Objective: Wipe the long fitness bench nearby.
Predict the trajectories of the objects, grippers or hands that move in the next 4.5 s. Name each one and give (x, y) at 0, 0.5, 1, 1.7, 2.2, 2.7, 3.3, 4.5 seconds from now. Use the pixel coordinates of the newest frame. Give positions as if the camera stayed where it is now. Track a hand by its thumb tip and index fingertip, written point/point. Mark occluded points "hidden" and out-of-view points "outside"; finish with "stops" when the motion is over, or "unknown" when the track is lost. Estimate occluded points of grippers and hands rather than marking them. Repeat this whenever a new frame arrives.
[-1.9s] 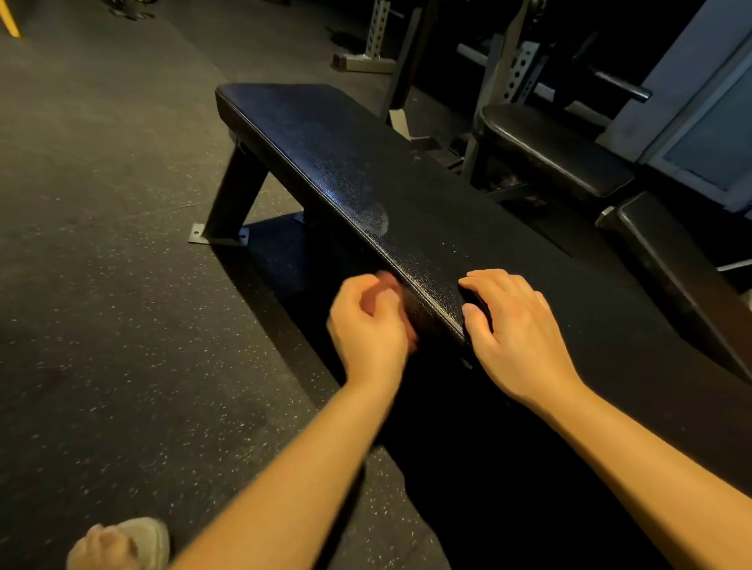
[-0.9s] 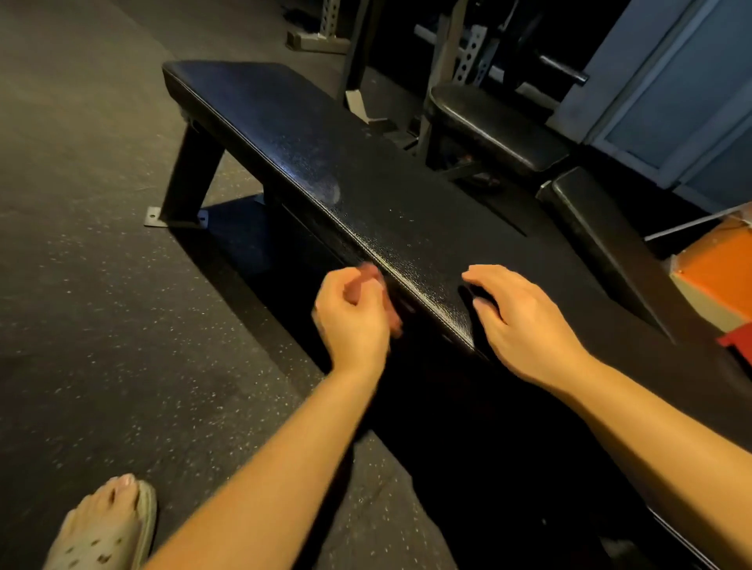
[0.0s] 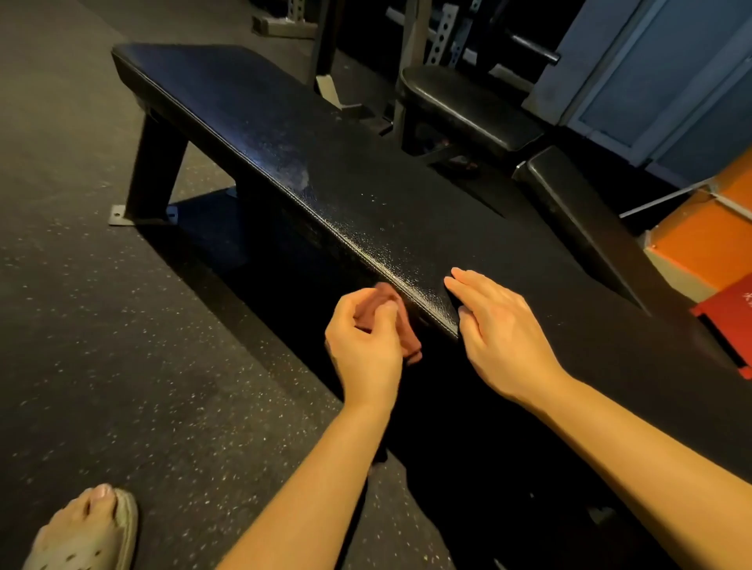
reddish-brown cleaning cloth: (389, 315) (365, 308) (434, 349) (375, 308) (372, 308) (252, 207) (320, 258) (354, 275)
left hand: (383, 306)/(383, 292) (371, 310)/(367, 297) (434, 336)/(434, 324) (375, 305)/(373, 293) (378, 302)/(376, 297) (250, 199)/(243, 197) (309, 270)/(301, 253) (359, 282)/(349, 272)

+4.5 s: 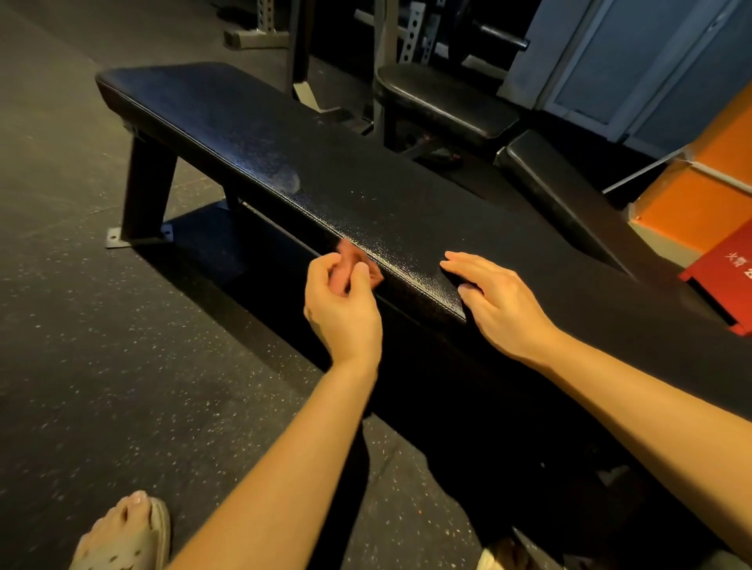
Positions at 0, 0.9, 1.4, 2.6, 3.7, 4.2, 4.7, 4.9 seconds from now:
reddish-brown cleaning cloth: (354, 267) (448, 357) (469, 366) (547, 417) (655, 477) (607, 472) (707, 525) (635, 478)
left hand: (359, 273)/(349, 264) (443, 350)/(455, 345) (465, 371)/(463, 361) (541, 405)/(548, 398) (644, 465)/(643, 456) (607, 462)/(603, 451) (700, 508)/(696, 492) (630, 462)/(634, 454)
right hand: (466, 284)/(442, 259) (634, 386)/(614, 349) (660, 413)/(634, 373) (659, 417)/(628, 378) outside/(737, 440) outside/(746, 442) stops

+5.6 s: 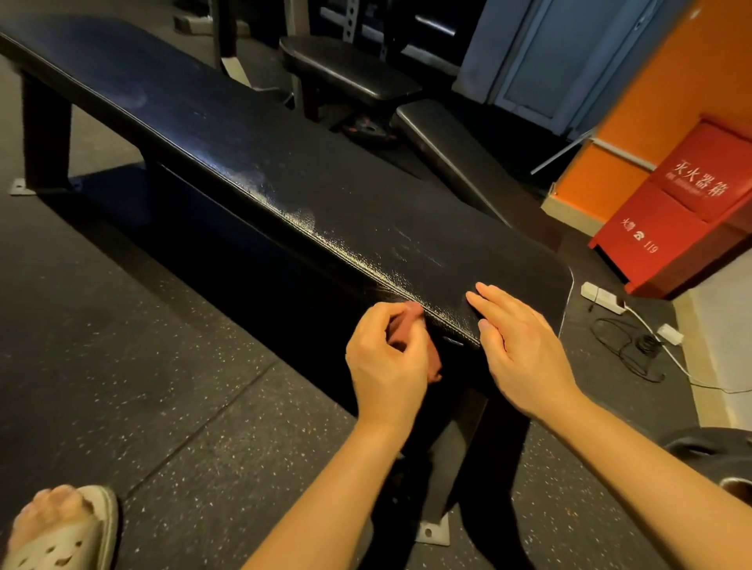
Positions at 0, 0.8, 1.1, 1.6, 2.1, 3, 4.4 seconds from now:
reddish-brown cleaning cloth: (412, 333) (463, 375) (470, 378) (422, 357) (467, 372) (373, 299) (392, 310)
left hand: (412, 318)/(417, 307) (466, 357)/(464, 351) (476, 363)/(476, 356) (421, 342)/(419, 335) (471, 365)/(479, 352) (392, 308)/(379, 287) (404, 321)/(388, 313)

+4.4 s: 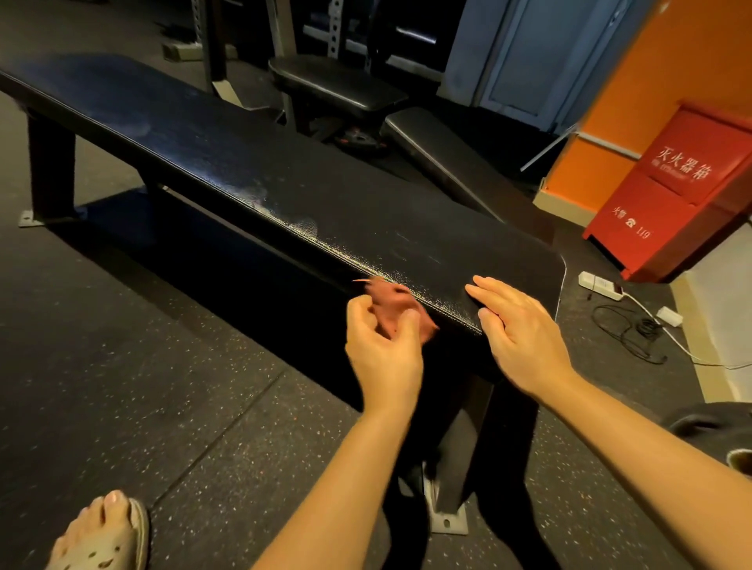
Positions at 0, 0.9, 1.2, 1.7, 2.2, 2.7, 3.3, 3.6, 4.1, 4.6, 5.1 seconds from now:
reddish-brown cleaning cloth: (397, 307) (456, 330) (426, 309) (543, 374) (580, 338) (569, 332) (555, 342) (558, 319) (558, 341) (580, 326) (570, 331)
left hand: (409, 316)/(393, 309) (468, 332)/(460, 324) (435, 307)/(424, 311) (549, 376)/(537, 370) (565, 330)/(564, 342) (517, 294)/(508, 289) (550, 284)/(530, 259) (554, 288)/(531, 264) (551, 288)/(530, 265) (550, 286)/(531, 265) (550, 281)/(530, 265)
right hand: (485, 309)/(467, 285) (491, 306)/(470, 290) (543, 325)/(526, 305) (599, 363)/(586, 354) (611, 342)/(608, 340) (573, 313)/(569, 325) (559, 339)/(548, 343) (564, 315)/(550, 320) (563, 331)/(550, 343) (578, 316)/(586, 313) (565, 328)/(571, 328)

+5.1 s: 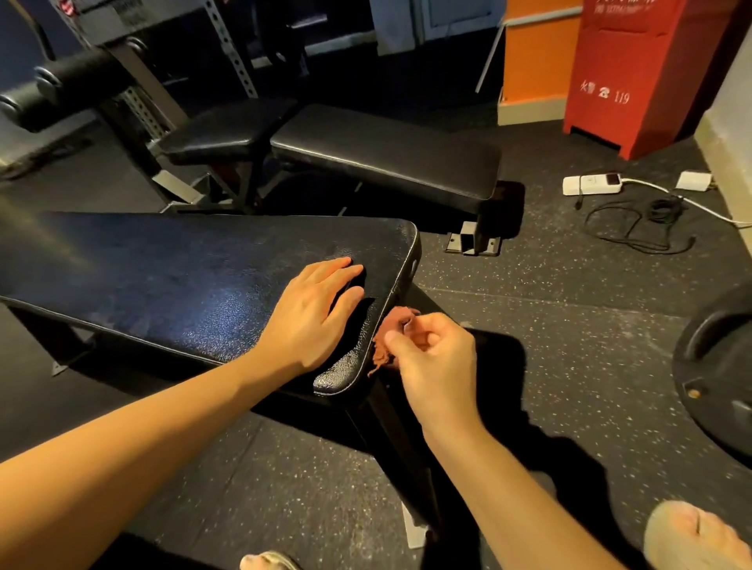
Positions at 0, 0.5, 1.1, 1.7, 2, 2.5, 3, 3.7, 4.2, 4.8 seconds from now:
reddish-brown cleaning cloth: (394, 333) (374, 389) (421, 267) (428, 238) (429, 250) (415, 279) (415, 275) (433, 249) (431, 296) (443, 273)
left hand: (356, 285)/(360, 264) (359, 288)/(358, 267) (405, 274)/(391, 235) (399, 275)/(394, 232) (398, 274)/(394, 232) (399, 274)/(395, 233) (400, 274)/(396, 233) (397, 272)/(396, 230) (383, 266)/(394, 234) (376, 261)/(391, 236)
right hand: (387, 332)/(394, 328) (367, 386)/(377, 388) (421, 260)/(413, 264) (432, 227)/(427, 254) (429, 239)/(426, 263) (416, 275)/(415, 294) (414, 270)/(420, 291) (438, 232)/(441, 231) (436, 281)/(425, 276) (454, 265)/(448, 258)

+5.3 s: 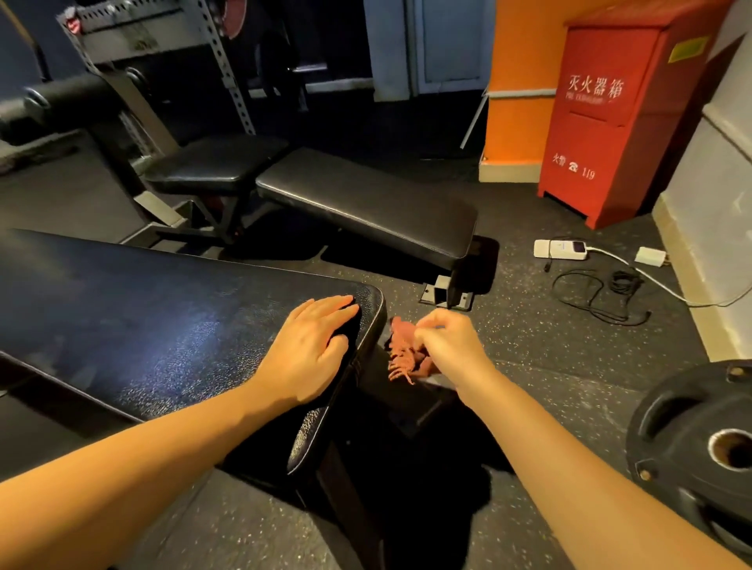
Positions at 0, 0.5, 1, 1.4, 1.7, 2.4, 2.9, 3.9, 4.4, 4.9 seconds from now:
reddish-brown cleaning cloth: (408, 350) (357, 248) (199, 109) (242, 131) (277, 160) (302, 266) (270, 269) (334, 275) (368, 278) (341, 278)
left hand: (341, 332)/(358, 302) (321, 265)/(322, 252) (195, 114)/(178, 111) (231, 143)/(225, 138) (237, 222)/(226, 234) (269, 292)/(233, 299) (269, 284)/(233, 295) stops
right hand: (420, 343)/(413, 337) (368, 243)/(355, 230) (213, 87)/(219, 117) (239, 123)/(244, 129) (268, 157)/(257, 158) (296, 265)/(284, 264) (261, 267)/(253, 262) (308, 267)/(321, 272) (350, 277)/(353, 279) (326, 278)/(326, 277)

